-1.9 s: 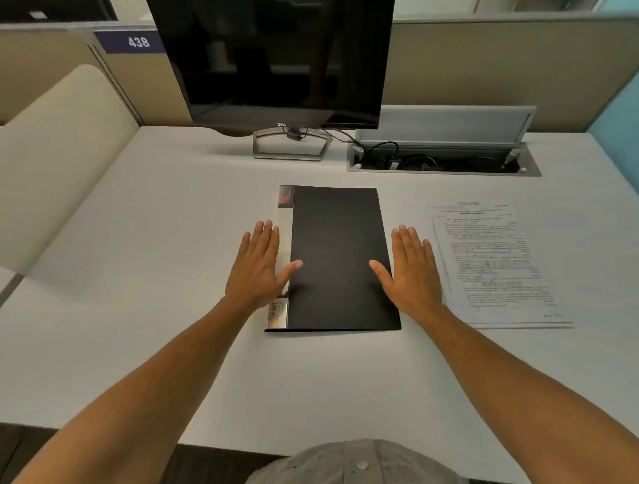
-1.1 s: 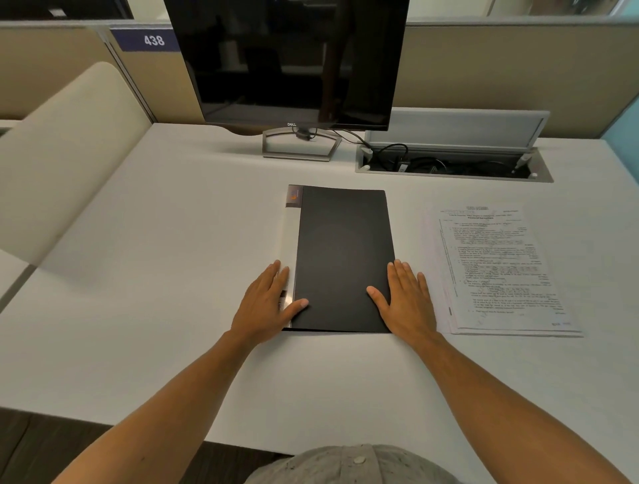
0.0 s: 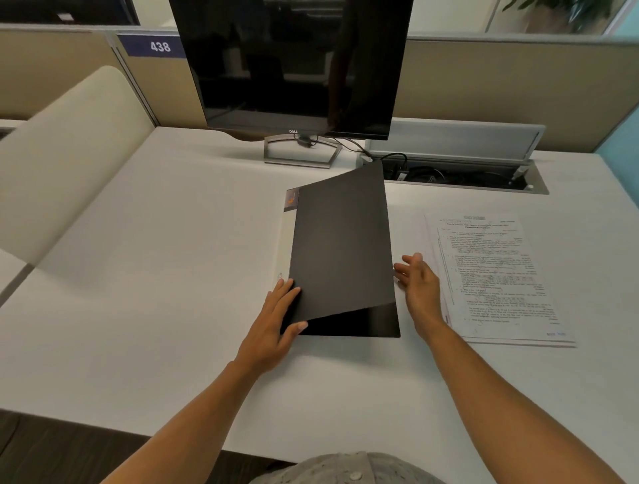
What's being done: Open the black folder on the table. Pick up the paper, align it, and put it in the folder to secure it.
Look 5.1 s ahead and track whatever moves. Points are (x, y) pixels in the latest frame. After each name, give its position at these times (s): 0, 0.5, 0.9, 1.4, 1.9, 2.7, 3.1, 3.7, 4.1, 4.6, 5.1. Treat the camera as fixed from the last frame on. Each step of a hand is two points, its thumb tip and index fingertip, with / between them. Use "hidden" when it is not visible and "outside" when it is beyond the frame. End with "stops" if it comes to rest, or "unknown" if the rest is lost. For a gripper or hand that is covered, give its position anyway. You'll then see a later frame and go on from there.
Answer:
black folder: (336, 254) (317, 256) (273, 258) (274, 262) stops
left hand: (305, 316)/(298, 284) (259, 308)/(273, 309) (232, 310)/(250, 328) (270, 307)/(277, 332) (298, 293)/(286, 278) (300, 289)/(284, 267) (306, 290)/(284, 267) (283, 253)/(284, 264) (282, 222)/(284, 236) (289, 222)/(291, 228) (308, 226)/(301, 217)
right hand: (414, 256)/(400, 257) (349, 293)/(367, 265) (351, 293)/(366, 264) (352, 295)/(365, 268) (354, 302)/(366, 274) (353, 300)/(366, 274) (354, 301)/(366, 275) (353, 301)/(366, 274) (354, 301)/(366, 274) (354, 300)/(366, 274) (357, 296)/(369, 269)

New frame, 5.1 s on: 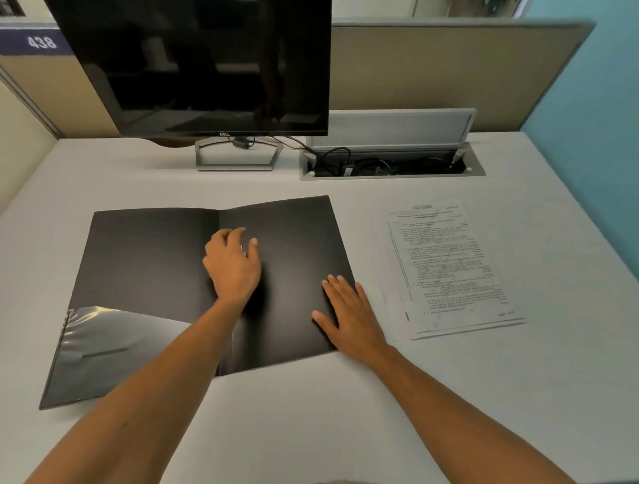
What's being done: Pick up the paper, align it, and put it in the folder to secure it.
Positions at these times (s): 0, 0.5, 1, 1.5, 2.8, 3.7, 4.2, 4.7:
stack of printed papers: (443, 267) (443, 267) (443, 267) (442, 268) (384, 237) (310, 232) (316, 235) (316, 234)
left hand: (252, 240)/(244, 232) (350, 278)/(336, 260) (404, 287)/(380, 263) (401, 258)/(368, 253) (358, 264)/(337, 235) (273, 257)/(234, 224) (288, 251)/(262, 223) (283, 249)/(266, 228)
right hand: (316, 310)/(325, 277) (402, 296)/(413, 271) (454, 297)/(475, 277) (451, 296)/(473, 277) (440, 250)/(437, 244) (358, 248)/(361, 218) (356, 247)/(348, 225) (349, 246)/(344, 226)

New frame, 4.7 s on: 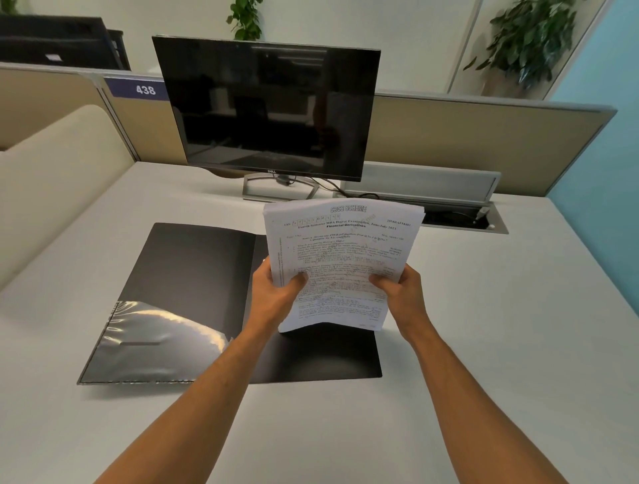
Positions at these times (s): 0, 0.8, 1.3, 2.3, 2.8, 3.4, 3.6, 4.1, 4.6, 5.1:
stack of printed papers: (339, 264) (324, 213) (337, 234) (348, 287) (347, 275) (337, 252) (323, 252) (298, 248) (312, 278) (316, 288)
left hand: (310, 271)/(297, 252) (304, 246)/(294, 227) (286, 256)/(267, 238) (289, 298)/(277, 277) (286, 276)/(276, 261) (274, 265)/(270, 249) (298, 268)/(287, 250) (272, 255)/(262, 242) (281, 267)/(278, 250) (283, 274)/(281, 263)
right hand: (369, 277)/(366, 260) (375, 273)/(383, 250) (389, 267)/(397, 248) (401, 300)/(405, 279) (399, 286)/(404, 269) (382, 289)/(390, 269) (362, 295)/(372, 274) (353, 299)/(362, 273) (357, 276)/(354, 257) (350, 282)/(343, 266)

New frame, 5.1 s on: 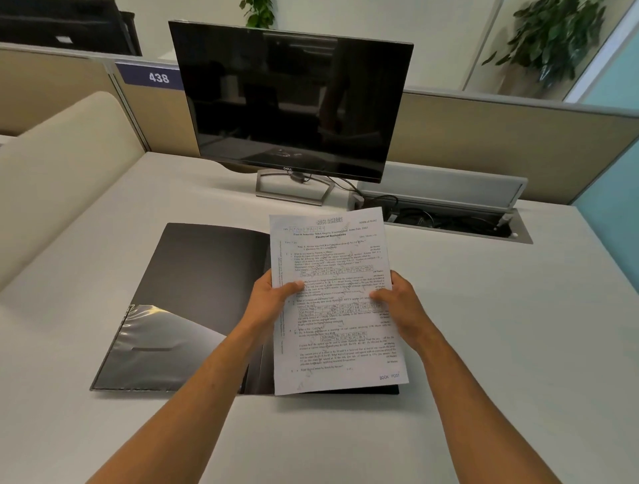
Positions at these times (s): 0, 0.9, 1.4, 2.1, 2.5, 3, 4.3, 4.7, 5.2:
left hand: (301, 282)/(299, 270) (266, 294)/(266, 277) (268, 294)/(266, 277) (267, 295)/(266, 277) (268, 295)/(266, 277) (258, 279)/(263, 265) (273, 293)/(273, 288) (273, 305)/(273, 302) (283, 336)/(274, 327)
right hand: (371, 293)/(364, 275) (364, 303)/(359, 288) (358, 298)/(351, 281) (352, 281)/(360, 276) (373, 287)/(382, 280) (366, 297)/(374, 282) (373, 308)/(374, 297) (371, 310)/(373, 299) (366, 319)/(368, 306)

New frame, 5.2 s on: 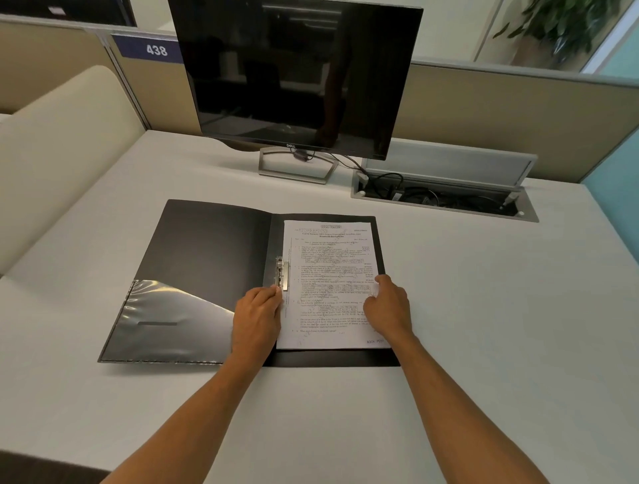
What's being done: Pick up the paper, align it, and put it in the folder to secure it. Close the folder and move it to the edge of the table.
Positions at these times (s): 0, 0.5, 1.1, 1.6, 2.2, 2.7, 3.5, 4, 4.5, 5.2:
black folder: (262, 284) (262, 284) (262, 284) (262, 284) (299, 285) (302, 278) (368, 294) (378, 290) (373, 289) (379, 289)
left hand: (288, 311)/(279, 303) (290, 302)/(279, 304) (267, 302)/(259, 286) (240, 279)/(227, 267) (223, 275)/(199, 276) (207, 224)/(196, 225) (364, 224)/(362, 199) (346, 277)/(334, 264) (329, 286)/(309, 274) (333, 286)/(321, 276)
right hand: (370, 295)/(372, 283) (363, 297)/(367, 289) (358, 307)/(377, 285) (397, 307)/(418, 287) (400, 308)/(414, 288) (401, 307)/(414, 288) (405, 307)/(413, 290) (442, 299)/(429, 296) (424, 315)/(430, 298) (434, 315)/(441, 296)

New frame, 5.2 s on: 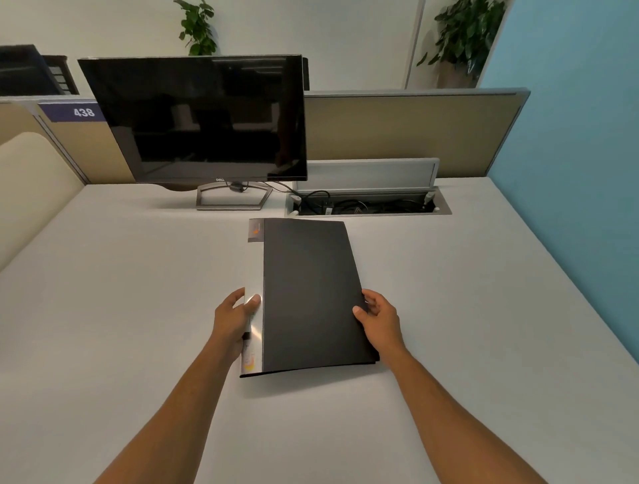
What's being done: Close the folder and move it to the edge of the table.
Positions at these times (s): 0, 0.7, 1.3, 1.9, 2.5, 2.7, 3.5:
black folder: (307, 294) (364, 297) (444, 288) (494, 288) (502, 280) (504, 278) (507, 276)
left hand: (260, 298)/(252, 292) (314, 292)/(306, 287) (401, 284)/(392, 281) (456, 279)/(451, 280) (470, 271)/(469, 277) (474, 268)/(468, 271) (459, 263)/(449, 260)
right hand: (356, 308)/(363, 291) (412, 310)/(416, 298) (503, 298)/(503, 286) (552, 295)/(551, 282) (569, 286)/(572, 275) (568, 290)/(567, 281) (554, 270)/(560, 263)

